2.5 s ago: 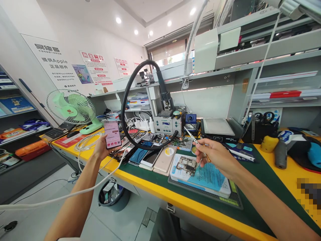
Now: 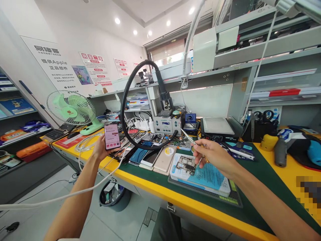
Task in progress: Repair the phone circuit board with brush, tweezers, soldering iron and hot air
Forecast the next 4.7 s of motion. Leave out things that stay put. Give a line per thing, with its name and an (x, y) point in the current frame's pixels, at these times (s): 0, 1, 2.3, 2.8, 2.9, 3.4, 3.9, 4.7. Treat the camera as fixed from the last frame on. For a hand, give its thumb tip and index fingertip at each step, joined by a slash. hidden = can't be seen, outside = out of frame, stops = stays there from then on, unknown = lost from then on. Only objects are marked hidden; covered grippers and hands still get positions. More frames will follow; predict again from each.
smartphone with lit pink screen: (112, 137) (112, 137) (119, 143) (119, 143) hidden hidden hidden hidden
silver metal tweezers: (190, 139) (189, 139) (187, 142) (188, 142) (186, 141) (189, 140) (175, 133) (182, 142)
gold-handled precision tool: (203, 159) (200, 159) (199, 153) (201, 149) (199, 147) (208, 145) (205, 142) (202, 144)
right hand: (193, 146)/(192, 148) (191, 146)/(191, 149) (190, 148)/(191, 151) (191, 149)/(190, 150) (190, 149)/(190, 151) (202, 136)/(197, 149) (200, 137)/(196, 147) (193, 146)/(198, 157)

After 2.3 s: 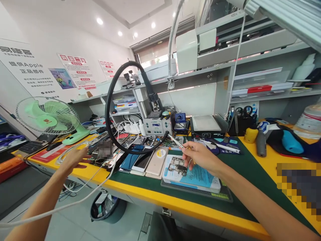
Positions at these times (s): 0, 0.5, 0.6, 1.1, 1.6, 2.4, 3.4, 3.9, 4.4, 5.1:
silver metal tweezers: (177, 143) (178, 142) (175, 142) (179, 140) (164, 135) (172, 143) stops
gold-handled precision tool: (190, 153) (191, 148) (189, 147) (197, 144) (194, 141) (191, 143) (189, 146) (188, 147) (189, 147) (186, 148)
right hand: (181, 148)/(181, 151) (181, 149)/(181, 150) (180, 149)/(180, 152) (190, 135)/(187, 148) (188, 137)/(186, 147) (183, 146)/(188, 157) (178, 150)/(181, 156) (178, 150)/(181, 157) (178, 152)/(181, 158) (179, 157)/(180, 159)

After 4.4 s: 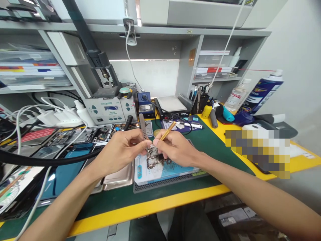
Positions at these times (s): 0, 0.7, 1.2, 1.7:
right hand: (154, 141)/(159, 148) (157, 148)/(160, 150) (158, 147)/(160, 149) (160, 145)/(163, 148)

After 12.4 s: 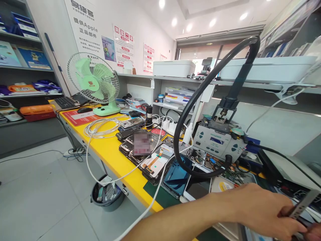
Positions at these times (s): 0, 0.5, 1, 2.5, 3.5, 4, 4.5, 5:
silver metal tweezers: (302, 206) (301, 206) (293, 200) (293, 200) (296, 203) (289, 200) stops
left hand: (308, 239)/(280, 223) (310, 236)/(280, 220) (302, 228)/(278, 220) (303, 228)/(280, 221) (313, 236)/(278, 219) (307, 230)/(280, 224) (305, 232)/(279, 223) (309, 233)/(279, 224)

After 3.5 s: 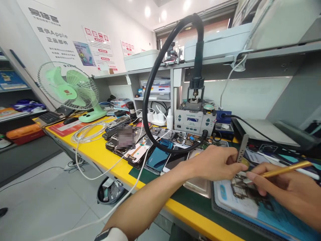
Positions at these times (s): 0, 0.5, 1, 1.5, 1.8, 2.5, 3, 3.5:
right hand: (247, 171)/(263, 187) (258, 177)/(262, 183) (263, 181)/(265, 186) (260, 178)/(258, 179) (258, 177)/(257, 179) (251, 174)/(251, 178) (252, 176)/(258, 185) (257, 177)/(263, 184)

